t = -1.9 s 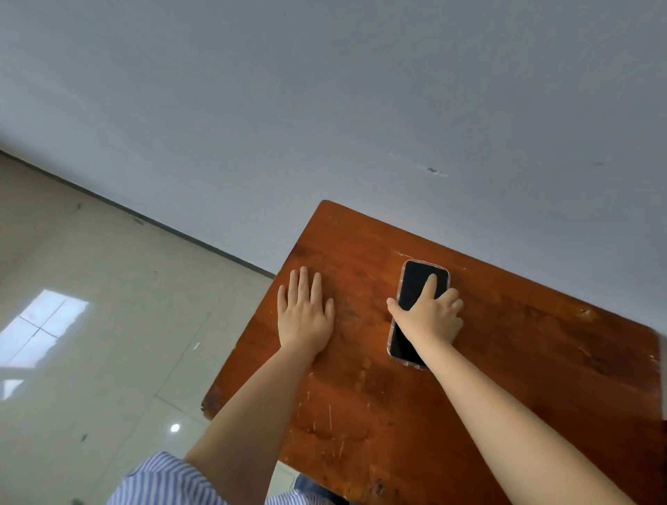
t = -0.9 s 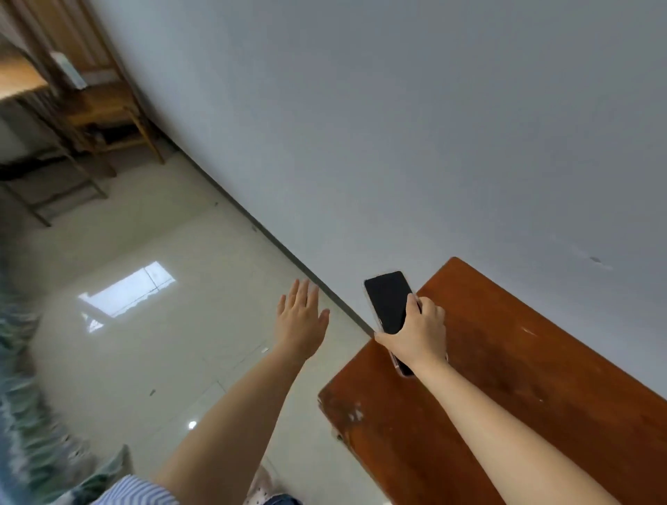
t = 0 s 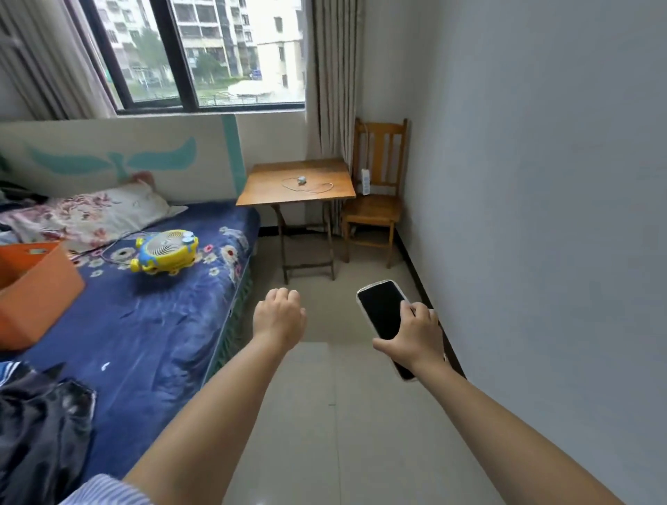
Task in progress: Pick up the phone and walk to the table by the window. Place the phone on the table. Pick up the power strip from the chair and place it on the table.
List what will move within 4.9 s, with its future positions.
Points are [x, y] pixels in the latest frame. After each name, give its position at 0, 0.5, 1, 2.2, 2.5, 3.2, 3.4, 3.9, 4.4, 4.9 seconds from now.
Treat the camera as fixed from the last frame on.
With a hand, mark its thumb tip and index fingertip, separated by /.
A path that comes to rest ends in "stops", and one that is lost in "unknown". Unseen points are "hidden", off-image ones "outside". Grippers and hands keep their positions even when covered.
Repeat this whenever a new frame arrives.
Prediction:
black smartphone in clear case: [391, 321] [353, 201] [335, 159] [304, 160] [285, 174] [270, 191] stops
left hand: [299, 307]/[291, 303] [303, 198]/[296, 197] [298, 164]/[293, 163] [282, 166]/[279, 169] [265, 179]/[261, 181] [254, 198]/[250, 195] [254, 196]/[250, 194] [300, 175]/[299, 176] [354, 172]/[353, 174] [358, 167]/[355, 169]
right hand: [375, 338]/[401, 308] [343, 211]/[360, 196] [328, 165]/[341, 153] [299, 161]/[307, 159] [280, 175]/[287, 173] [264, 193]/[274, 187] [263, 191]/[273, 186] [317, 168]/[320, 169] [377, 161]/[378, 163] [379, 159]/[379, 161]

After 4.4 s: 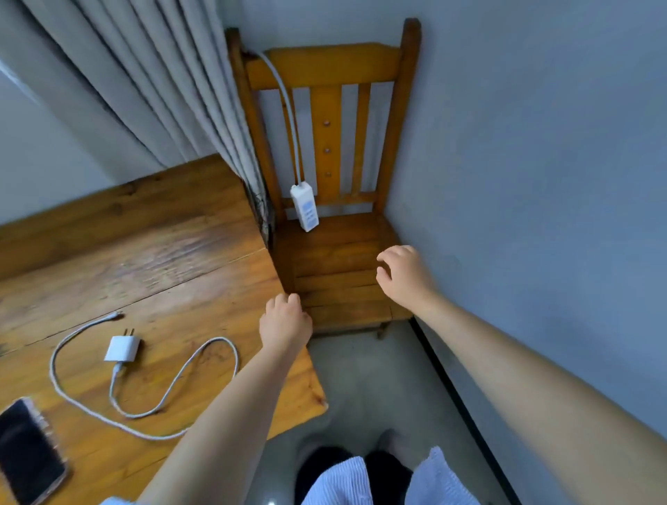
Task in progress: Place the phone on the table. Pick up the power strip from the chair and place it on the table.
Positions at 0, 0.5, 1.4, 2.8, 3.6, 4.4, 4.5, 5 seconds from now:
white power strip: [304, 206] [304, 206] [304, 199] [223, 303] [5, 435] outside outside outside
left hand: [300, 309]/[295, 299] [296, 237]/[288, 235] [289, 143]/[288, 153] [105, 125]/[118, 154] outside outside outside outside
right hand: [377, 266]/[376, 256] [358, 201]/[356, 198] [344, 94]/[330, 65] [228, 112]/[209, 84] outside/[9, 285] [80, 193]/[87, 200] [59, 217]/[70, 217] [67, 237]/[78, 238]

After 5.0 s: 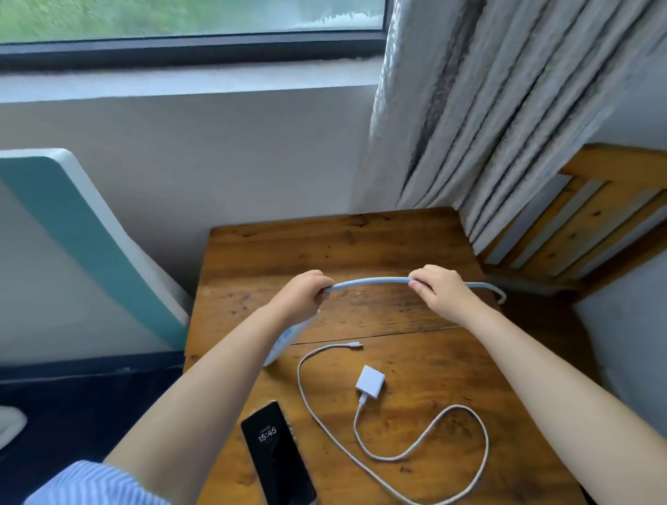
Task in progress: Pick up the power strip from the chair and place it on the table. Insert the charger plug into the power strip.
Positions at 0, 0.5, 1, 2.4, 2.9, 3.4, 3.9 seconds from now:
white power strip: [289, 335] [298, 302] [312, 299] stops
white charger plug: [370, 381] [370, 381] [370, 381] [366, 378] [354, 320] [325, 292] [316, 293]
white charging cable: [401, 496] [401, 496] [401, 496] [401, 496] outside [330, 445] [330, 445]
left hand: [321, 290]/[326, 295] [357, 273]/[368, 269] [370, 287]/[379, 279] [277, 385]/[278, 378] [287, 337]/[278, 319] [288, 315]/[280, 291] [289, 316]/[280, 292]
right hand: [411, 280]/[405, 280] [427, 282]/[428, 283] [434, 290]/[433, 291] [348, 381]/[378, 373] [347, 330]/[357, 308] [333, 297]/[321, 287] [320, 294]/[311, 287]

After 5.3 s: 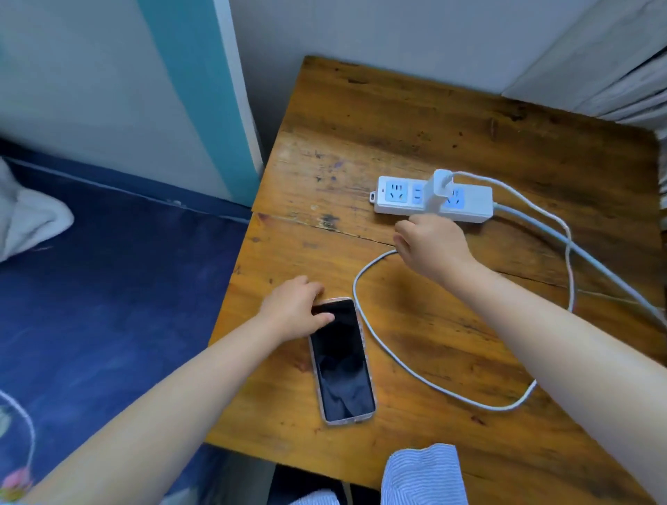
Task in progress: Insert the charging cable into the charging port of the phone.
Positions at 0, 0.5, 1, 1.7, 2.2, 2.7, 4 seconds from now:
black smartphone in clear case: [342, 360] [344, 358] [347, 357] [323, 308] [331, 300] [338, 297] [376, 294]
white charging cable: [498, 408] [502, 461] [589, 475] [621, 470] [609, 457] [607, 448] [611, 444]
left hand: [334, 315]/[322, 286] [332, 342]/[311, 305] [374, 339]/[300, 301] [333, 269]/[284, 296] [339, 260]/[292, 287] [345, 259]/[296, 282] [409, 273]/[352, 229]
right hand: [396, 238]/[402, 236] [425, 285]/[425, 276] [438, 331]/[428, 313] [410, 347]/[399, 339] [402, 333]/[392, 328] [395, 333]/[395, 300] [393, 355]/[411, 320]

